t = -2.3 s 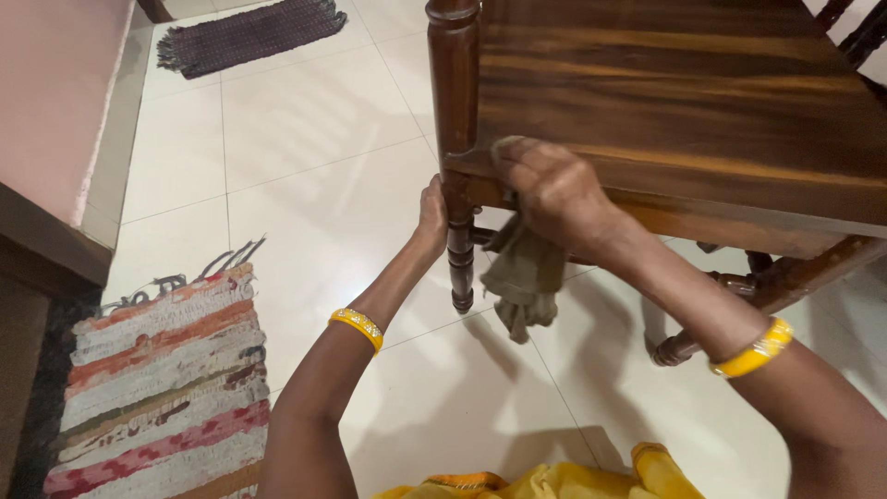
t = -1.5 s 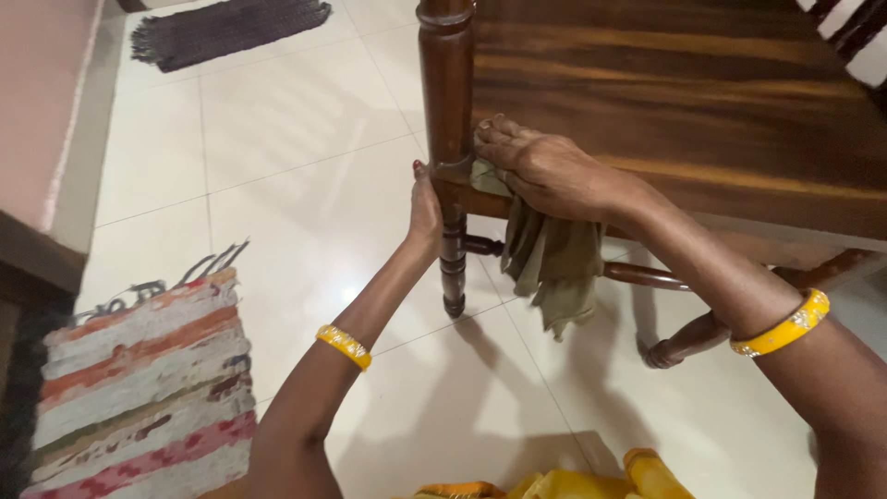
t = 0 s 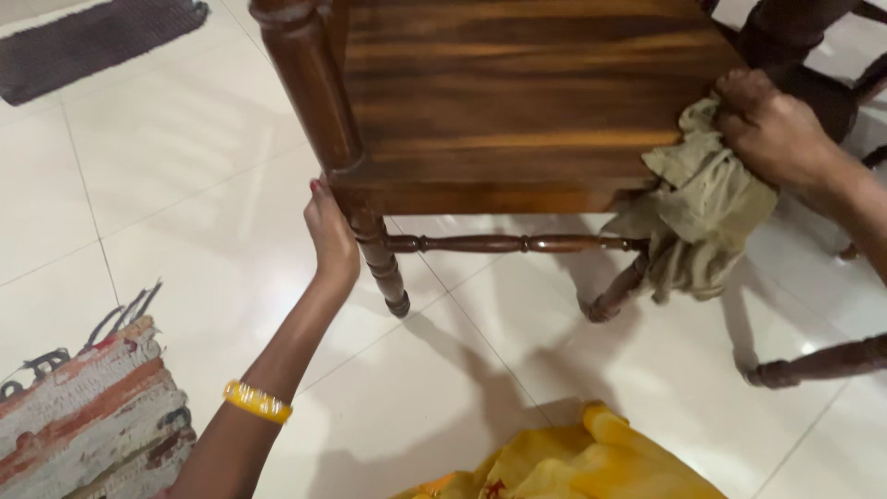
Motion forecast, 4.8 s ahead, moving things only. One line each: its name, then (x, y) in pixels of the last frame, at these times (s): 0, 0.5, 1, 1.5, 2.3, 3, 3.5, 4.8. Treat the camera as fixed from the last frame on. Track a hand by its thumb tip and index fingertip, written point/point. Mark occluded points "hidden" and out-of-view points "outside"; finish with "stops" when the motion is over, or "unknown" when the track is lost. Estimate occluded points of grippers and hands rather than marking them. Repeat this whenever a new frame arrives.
olive-green cleaning cloth: (697, 205) (661, 180) (499, 173) (591, 144) (685, 219) (670, 141) (648, 134) outside
left hand: (312, 177)/(331, 179) (464, 215)/(452, 161) (479, 214)/(463, 171) (482, 203)/(461, 164) (473, 194)/(456, 162) (504, 215)/(468, 158) (513, 217)/(492, 134) (484, 197)/(467, 148)
right hand: (726, 116)/(721, 84) (588, 78)/(567, 58) (350, 112)/(351, 105) (562, 49)/(573, 52) (749, 132)/(743, 115) (600, 43)/(590, 38) (383, 79)/(370, 74) outside

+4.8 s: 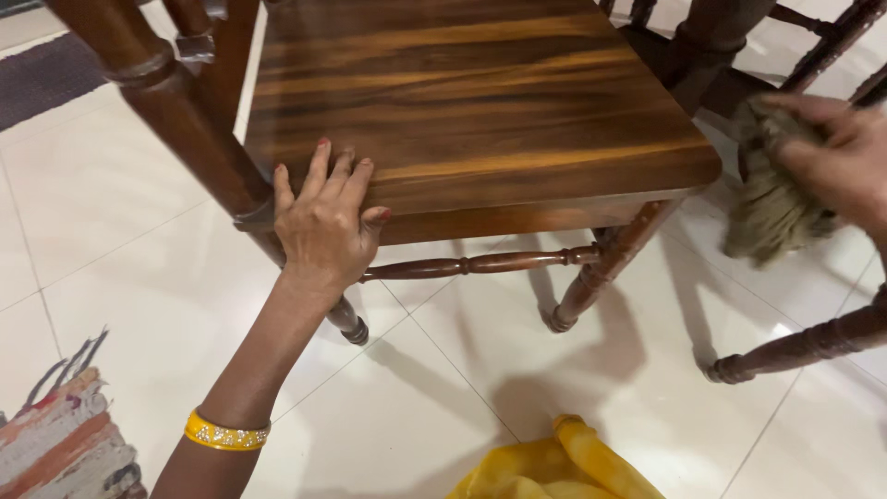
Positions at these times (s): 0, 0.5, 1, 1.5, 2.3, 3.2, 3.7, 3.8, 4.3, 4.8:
olive-green cleaning cloth: (776, 187) (632, 188) (549, 128) (345, 131) (604, 90) (449, 258) (596, 221) (640, 216) (580, 224) (512, 250)
left hand: (392, 209)/(370, 163) (428, 216)/(401, 162) (427, 209)/(403, 160) (412, 210)/(393, 171) (422, 224)/(395, 179) (387, 204)/(346, 111) (421, 209)/(384, 152) (418, 205)/(382, 152) (410, 208)/(381, 155) (444, 229)/(391, 154)
right hand: (776, 145)/(777, 99) (618, 134)/(635, 75) (506, 81)/(502, 68) (280, 101)/(264, 91) (593, 54)/(595, 50) (396, 207)/(377, 166) (608, 196)/(590, 140) (650, 191)/(640, 137) (568, 244)/(542, 215) (462, 251)/(441, 226)

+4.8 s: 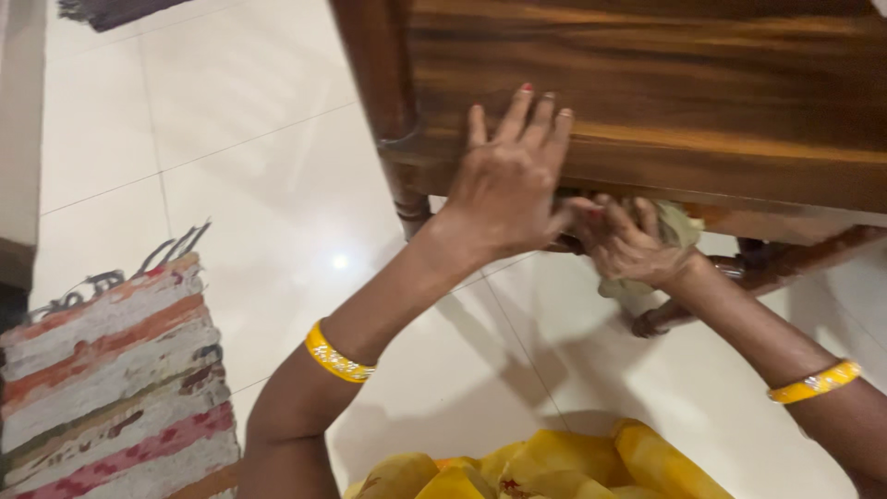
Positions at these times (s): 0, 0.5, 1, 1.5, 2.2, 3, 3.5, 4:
olive-green cleaning cloth: (651, 247) (403, 183) (657, 266) (788, 277) (644, 246) (464, 274) (540, 238) (681, 270)
left hand: (595, 208)/(555, 110) (612, 200)/(571, 111) (595, 184)/(552, 110) (607, 174)/(560, 101) (600, 175)/(571, 107) (596, 176)/(567, 105) (548, 180)/(539, 110) (543, 176)/(532, 107)
right hand: (588, 234)/(575, 202) (445, 243)/(425, 214) (645, 248)/(602, 226) (753, 282)/(755, 243) (595, 253)/(595, 217) (445, 214)/(443, 181) (502, 253)/(487, 214) (649, 287)/(642, 246)

